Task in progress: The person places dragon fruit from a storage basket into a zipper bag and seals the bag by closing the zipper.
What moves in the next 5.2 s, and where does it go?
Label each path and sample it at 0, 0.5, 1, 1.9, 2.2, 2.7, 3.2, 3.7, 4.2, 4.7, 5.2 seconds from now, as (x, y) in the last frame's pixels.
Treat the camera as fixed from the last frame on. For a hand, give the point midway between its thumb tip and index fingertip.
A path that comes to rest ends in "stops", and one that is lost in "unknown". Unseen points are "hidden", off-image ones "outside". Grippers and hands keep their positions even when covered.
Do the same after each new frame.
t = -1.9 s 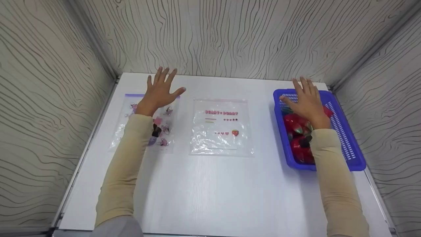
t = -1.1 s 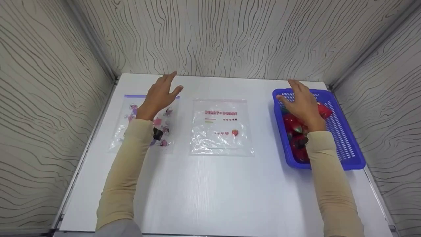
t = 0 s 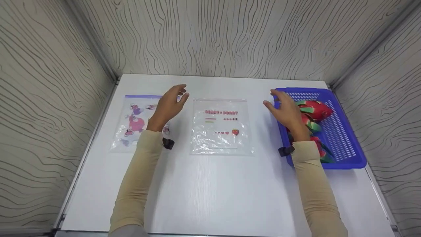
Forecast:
clear zipper bag with strawberry print: (222, 126) (222, 126) (222, 126) (222, 126) (222, 127) (222, 131) (217, 136) (217, 134) (220, 132) (221, 129) (222, 129)
left hand: (193, 96) (196, 104) (196, 115) (198, 129) (198, 129) (199, 133) (197, 129) (196, 129) (196, 128) (199, 124) (199, 120)
right hand: (273, 103) (265, 108) (259, 116) (255, 128) (255, 130) (255, 132) (253, 131) (255, 126) (257, 122) (257, 121) (252, 121)

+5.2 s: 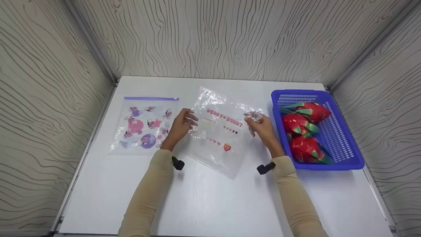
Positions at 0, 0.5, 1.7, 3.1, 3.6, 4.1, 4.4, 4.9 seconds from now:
clear zipper bag with strawberry print: (221, 130) (221, 125) (215, 131) (212, 118) (213, 118) stops
left hand: (198, 122) (199, 112) (229, 112) (231, 117) (234, 121) (234, 123) (232, 124) (225, 120)
right hand: (251, 122) (249, 120) (237, 127) (230, 129) (234, 124) (232, 127) (234, 127) (241, 124)

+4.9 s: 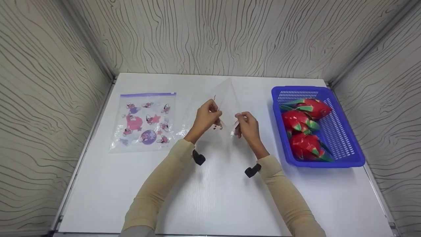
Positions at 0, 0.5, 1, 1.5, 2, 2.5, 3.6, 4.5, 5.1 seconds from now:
left hand: (224, 117) (218, 113) (214, 111) (217, 109) stops
right hand: (241, 121) (246, 120) (247, 118) (245, 117) (244, 117) (248, 114) (265, 104) (280, 103) (289, 107)

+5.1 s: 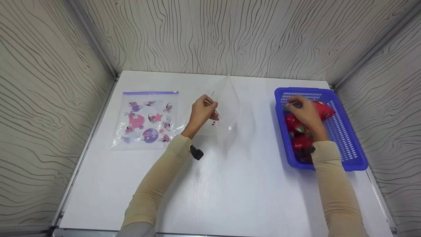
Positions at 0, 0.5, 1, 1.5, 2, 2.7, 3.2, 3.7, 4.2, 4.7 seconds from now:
right hand: (292, 108) (299, 113) (302, 118) (303, 124) (302, 127) (304, 128) (304, 127) (304, 128) (304, 129) (305, 126)

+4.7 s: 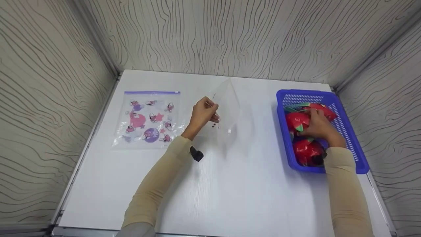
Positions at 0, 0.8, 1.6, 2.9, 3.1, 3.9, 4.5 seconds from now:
red dragon fruit: (301, 122) (301, 118) (300, 111) (294, 103) (292, 102) (287, 100) (280, 99)
right hand: (306, 128) (307, 124) (307, 117) (299, 109) (297, 108) (292, 107) (286, 106)

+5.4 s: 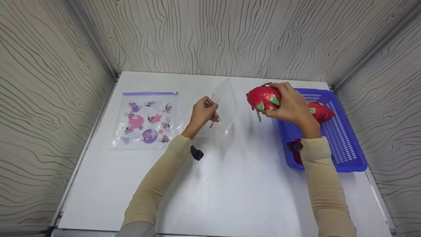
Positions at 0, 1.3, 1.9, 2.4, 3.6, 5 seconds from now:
clear zipper bag with strawberry print: (213, 111) (213, 112) (212, 112) (211, 115) (205, 116) (201, 112)
red dragon fruit: (266, 99) (246, 104) (242, 108) (238, 111) (234, 114) (230, 114)
right hand: (272, 105) (253, 109) (246, 112) (241, 116) (235, 118) (235, 116)

